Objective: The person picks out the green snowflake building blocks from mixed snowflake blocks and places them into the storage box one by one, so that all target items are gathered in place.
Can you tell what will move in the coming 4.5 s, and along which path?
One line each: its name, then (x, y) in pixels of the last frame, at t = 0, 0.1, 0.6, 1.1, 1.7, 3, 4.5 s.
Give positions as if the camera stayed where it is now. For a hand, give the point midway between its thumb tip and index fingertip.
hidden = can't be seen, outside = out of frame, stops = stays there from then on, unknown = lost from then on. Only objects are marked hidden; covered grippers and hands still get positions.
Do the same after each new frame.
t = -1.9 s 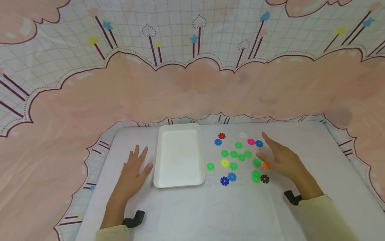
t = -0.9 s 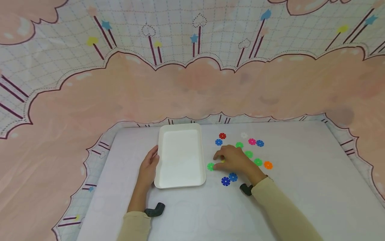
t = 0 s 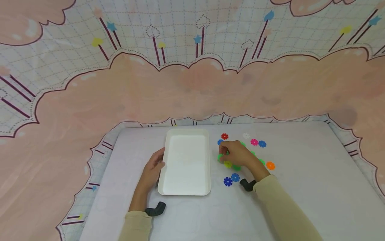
green snowflake block: (221, 157) (221, 155) (213, 144) (198, 142) (182, 145) (177, 144) (176, 144)
right hand: (216, 157) (216, 155) (209, 143) (194, 141) (179, 143) (175, 143) (174, 145)

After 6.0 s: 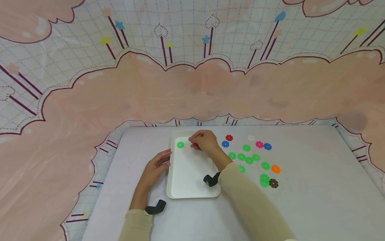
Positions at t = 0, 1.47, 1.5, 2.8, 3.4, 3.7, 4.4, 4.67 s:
right hand: (186, 138) (233, 147) (233, 147) (229, 154) stops

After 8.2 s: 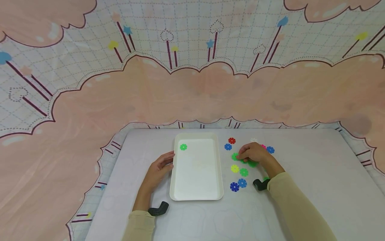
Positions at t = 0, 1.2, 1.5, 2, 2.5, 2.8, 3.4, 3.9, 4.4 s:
green snowflake block: (235, 157) (233, 154) (231, 153) (230, 152) (227, 149) (223, 147) (208, 146) (203, 147) (196, 145)
right hand: (233, 157) (231, 153) (229, 152) (228, 151) (225, 148) (221, 146) (206, 145) (201, 147) (193, 145)

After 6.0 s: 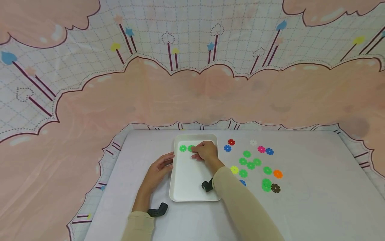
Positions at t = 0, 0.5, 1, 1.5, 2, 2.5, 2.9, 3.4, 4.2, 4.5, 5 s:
right hand: (190, 148) (190, 148) (190, 148) (190, 149) (190, 149) (190, 149) (190, 149) (189, 146) (205, 143) (216, 151) (231, 163)

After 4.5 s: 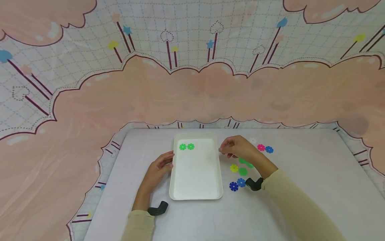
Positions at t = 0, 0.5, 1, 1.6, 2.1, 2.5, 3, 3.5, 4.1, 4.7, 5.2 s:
green snowflake block: (243, 171) (243, 171) (243, 171) (243, 171) (244, 171) (240, 165) (229, 158) (210, 154) (193, 151) (185, 154) (184, 155)
right hand: (216, 150) (231, 161) (238, 170) (239, 171) (241, 171) (236, 164) (224, 156) (206, 153) (191, 150) (183, 153) (182, 154)

